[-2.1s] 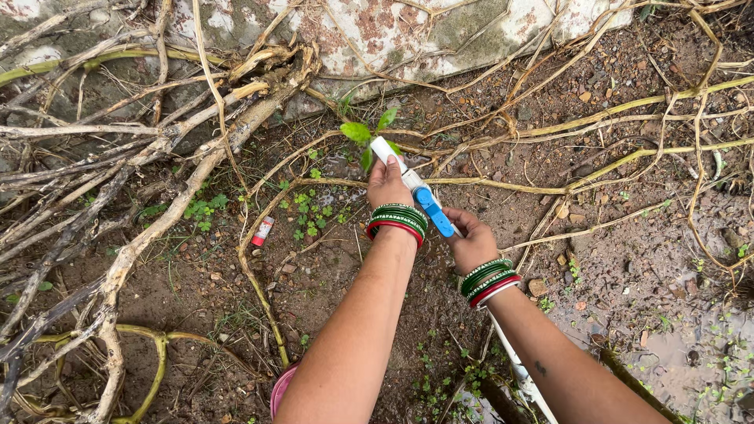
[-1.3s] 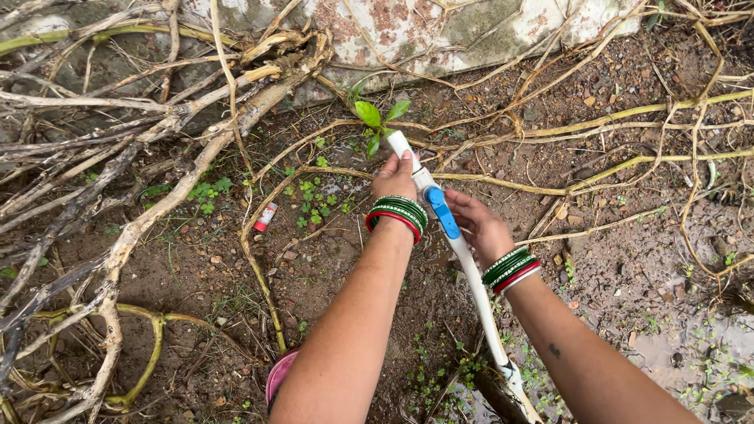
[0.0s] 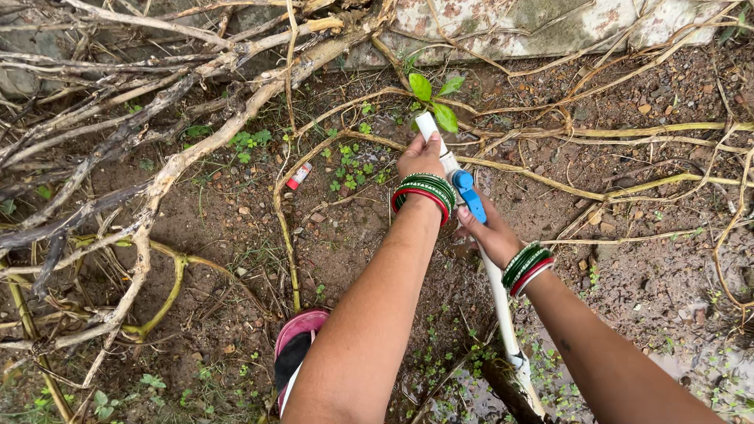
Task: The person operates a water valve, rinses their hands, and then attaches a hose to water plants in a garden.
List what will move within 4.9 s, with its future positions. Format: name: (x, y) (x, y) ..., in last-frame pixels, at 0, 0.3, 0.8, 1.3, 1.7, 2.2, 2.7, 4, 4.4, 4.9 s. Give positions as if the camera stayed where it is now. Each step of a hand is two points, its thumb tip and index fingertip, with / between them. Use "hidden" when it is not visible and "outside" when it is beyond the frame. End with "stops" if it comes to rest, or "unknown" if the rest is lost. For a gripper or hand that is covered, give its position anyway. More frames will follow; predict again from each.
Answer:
white and tan hose with blue-handled valve: (463, 185) (444, 193) (463, 185) (466, 186) (470, 191) (473, 188) (483, 187) (486, 186) (481, 190) (481, 197)
left hand: (434, 134)/(435, 129) (414, 146)/(418, 142) (449, 164)/(433, 151) (440, 155)/(444, 146) (428, 159)/(457, 150) (429, 156)/(449, 150) (445, 154)/(469, 146) (433, 131)/(463, 144) (438, 152)/(455, 151) (479, 173)/(458, 155)
right hand: (463, 212)/(471, 187) (468, 230)/(460, 214) (486, 226)/(477, 211) (468, 213)/(472, 158) (468, 215)/(470, 155) (468, 213)/(475, 152) (476, 212)/(488, 151) (478, 212)/(489, 151) (477, 216)/(484, 155) (466, 216)/(480, 163)

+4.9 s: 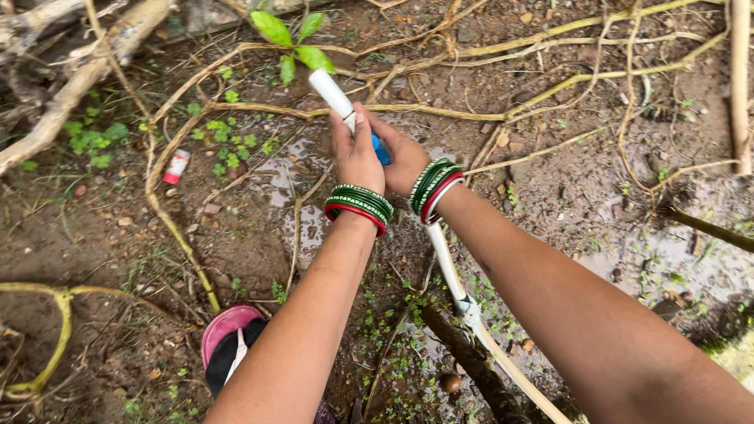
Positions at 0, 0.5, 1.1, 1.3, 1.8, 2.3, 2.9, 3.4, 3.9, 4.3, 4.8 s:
white and tan hose with blue-handled valve: (373, 144) (370, 133) (368, 129) (379, 138) (395, 135) (518, 156) (590, 227) (571, 282) (517, 359) outside outside
left hand: (360, 117)/(341, 105) (382, 116)/(336, 105) (380, 120)/(339, 107) (380, 120)/(340, 105) (409, 120)/(361, 92) (542, 143)/(487, 125) (618, 241)/(583, 214) (581, 294)/(559, 264) (524, 391)/(518, 347) outside outside
right hand: (364, 168)/(363, 107) (365, 164)/(366, 102) (369, 158)/(366, 104) (369, 163)/(364, 102) (392, 168)/(400, 98) (512, 178)/(539, 125) (580, 253)/(605, 197) (559, 302)/(587, 246) (511, 376)/(526, 311) outside/(524, 382) outside

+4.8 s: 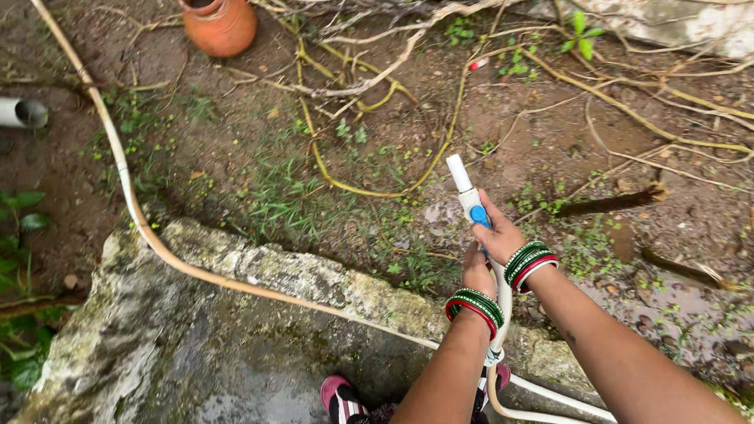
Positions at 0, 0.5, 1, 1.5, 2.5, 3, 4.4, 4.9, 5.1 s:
white and tan hose with blue-handled valve: (476, 214) (413, 234) (370, 250) (312, 249) (224, 309) (218, 308) (52, 315) (183, 350) (183, 350)
left hand: (477, 248)/(477, 238) (427, 269)/(427, 267) (380, 279)/(386, 279) (321, 274)/(331, 273) (237, 333)/(245, 329) (227, 334)/(236, 330) (125, 322)/(116, 313) (183, 317)/(170, 307) (224, 319)/(211, 305)
right hand: (475, 228)/(483, 194) (416, 244)/(426, 222) (397, 304)/(397, 305) (332, 296)/(334, 306) (293, 374)/(299, 363) (281, 380)/(292, 368) (123, 355)/(126, 328) (178, 343)/(176, 306) (230, 339)/(228, 301)

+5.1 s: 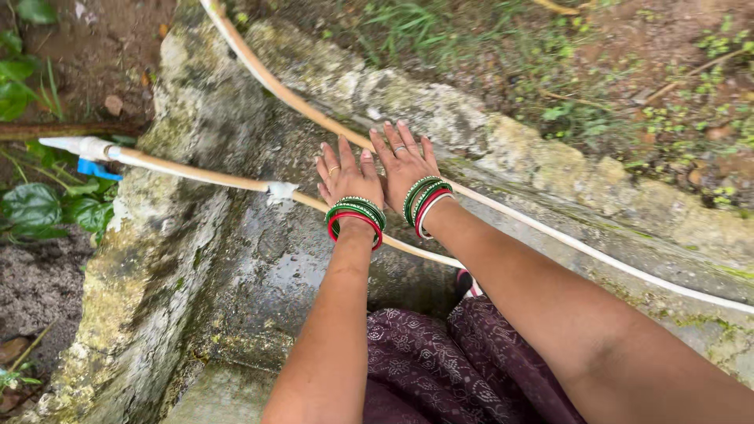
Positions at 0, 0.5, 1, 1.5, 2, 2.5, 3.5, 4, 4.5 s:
left hand: (367, 153)/(340, 138) (585, 96)/(527, 49) outside unknown
right hand: (380, 176)/(374, 130) (599, 121)/(604, 50) outside unknown

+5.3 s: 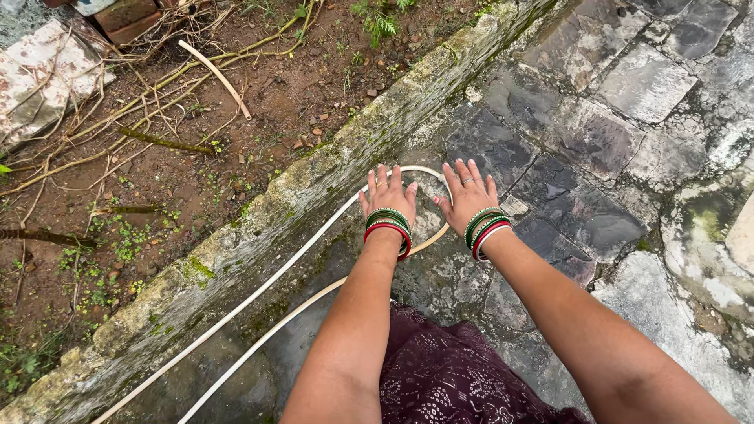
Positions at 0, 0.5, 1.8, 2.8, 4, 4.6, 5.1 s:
white and tan hose with blue-handled valve: (430, 239) (430, 239) (430, 239) (430, 239) (447, 235) (462, 274) (442, 248)
left hand: (412, 185)/(394, 167) (426, 142)/(410, 128) (472, 138)/(450, 130) (457, 198)/(447, 186) (462, 215)/(456, 214) (477, 254)/(473, 252) (406, 260)/(398, 252)
right hand: (436, 197)/(447, 163) (440, 156)/(448, 127) (480, 139)/(473, 114) (464, 191)/(454, 174) (454, 197)/(457, 191) (470, 231)/(476, 223) (453, 197)/(449, 183)

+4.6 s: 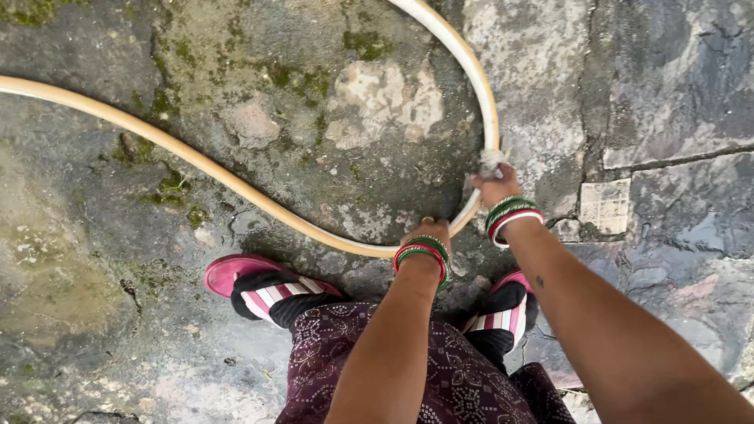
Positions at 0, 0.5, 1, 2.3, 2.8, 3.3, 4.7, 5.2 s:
white and tan hose with blue-handled valve: (383, 251) (336, 202) (223, 186) (137, 247) (203, 241) stops
left hand: (439, 241)/(439, 228) (292, 152)/(288, 122) (214, 133)/(205, 111) (57, 191)/(7, 193) (24, 71)/outside outside unknown
right hand: (471, 181)/(496, 169) (506, 95)/(533, 48) (260, 134)/(231, 78) (47, 113)/outside outside outside unknown

